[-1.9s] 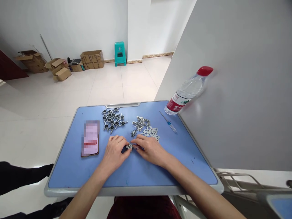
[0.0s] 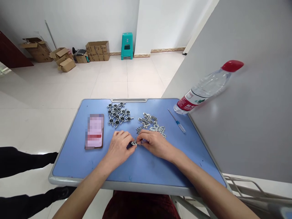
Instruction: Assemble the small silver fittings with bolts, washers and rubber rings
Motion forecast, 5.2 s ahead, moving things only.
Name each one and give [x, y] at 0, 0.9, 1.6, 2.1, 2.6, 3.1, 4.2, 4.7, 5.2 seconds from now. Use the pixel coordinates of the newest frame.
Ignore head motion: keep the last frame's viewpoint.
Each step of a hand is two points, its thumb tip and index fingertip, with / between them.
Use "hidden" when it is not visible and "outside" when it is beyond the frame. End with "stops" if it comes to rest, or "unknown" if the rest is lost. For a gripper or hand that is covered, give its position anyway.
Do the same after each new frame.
small clear-handled screwdriver: [143, 142] [150, 139] [148, 136] [145, 135] [140, 138] [143, 137] [141, 136] [141, 138] [145, 136]
right hand: [143, 140]/[137, 143] [145, 141]/[141, 139] [145, 136]/[138, 133] [143, 135]/[139, 135] [141, 138]/[132, 129] [141, 137]/[136, 132] [142, 136]/[135, 131] [141, 137]/[136, 133] [145, 137]/[139, 131]

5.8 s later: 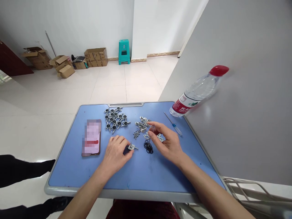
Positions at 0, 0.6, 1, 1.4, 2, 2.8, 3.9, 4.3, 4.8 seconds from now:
left hand: [130, 148]/[130, 148] [129, 153]/[123, 161] [121, 152]/[140, 145] [128, 151]/[131, 151] [128, 149]/[131, 149] [128, 150]/[130, 148] [132, 146]/[131, 151] [131, 145]/[130, 150] [122, 150]/[131, 146]
right hand: [150, 132]/[146, 125] [151, 130]/[146, 124] [150, 132]/[145, 126] [150, 132]/[145, 126] [151, 128]/[145, 128] [140, 139]/[137, 141] [134, 148]/[131, 148] [136, 147]/[132, 150] [141, 139]/[139, 142]

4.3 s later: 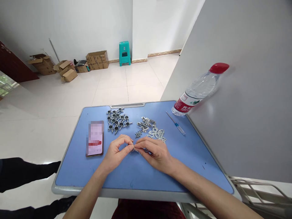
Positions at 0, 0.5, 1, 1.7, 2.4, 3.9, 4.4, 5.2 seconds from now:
left hand: [133, 145]/[132, 149] [125, 151]/[134, 146] [133, 152]/[135, 148] stops
right hand: [138, 147]/[134, 150] [142, 139]/[141, 142] [142, 149]/[139, 150] [144, 150]/[140, 153] [140, 149]/[136, 152] [140, 151]/[136, 154] [137, 149]/[137, 152] [138, 148]/[137, 154]

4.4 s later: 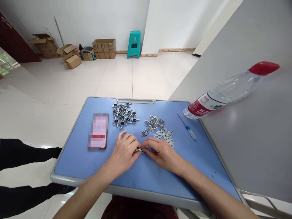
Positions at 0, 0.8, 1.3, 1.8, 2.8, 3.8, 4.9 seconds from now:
small clear-handled screwdriver: hidden hidden hidden hidden [159, 140] [150, 144] [145, 147]
right hand: [144, 147]/[143, 151] [144, 147]/[142, 152] [146, 148]/[142, 151] [144, 148]/[143, 151] [155, 138]/[148, 142] [151, 144]/[146, 148] [148, 145]/[142, 143]

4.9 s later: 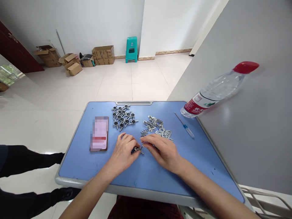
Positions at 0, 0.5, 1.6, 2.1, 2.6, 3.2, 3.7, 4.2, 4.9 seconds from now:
small clear-handled screwdriver: [142, 146] hidden [142, 145] [143, 145] [143, 146] [144, 146] [144, 147] [149, 144] [150, 145]
right hand: [145, 144]/[140, 142] [142, 147]/[136, 144] [146, 145]/[139, 142] [146, 142]/[137, 138] [148, 144]/[138, 136] [149, 148]/[138, 141] [146, 144]/[139, 139] [153, 142]/[142, 138] [151, 142]/[144, 140]

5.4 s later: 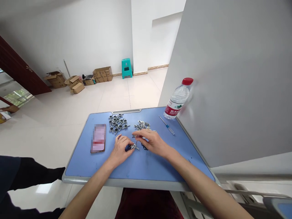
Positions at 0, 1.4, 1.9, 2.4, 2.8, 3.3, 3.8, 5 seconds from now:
right hand: [137, 138]/[133, 135] [135, 138]/[130, 137] [136, 141]/[126, 139] [133, 141]/[128, 142] [134, 139]/[129, 139] [134, 140]/[129, 141] [134, 142]/[129, 141] [136, 139]/[129, 138]

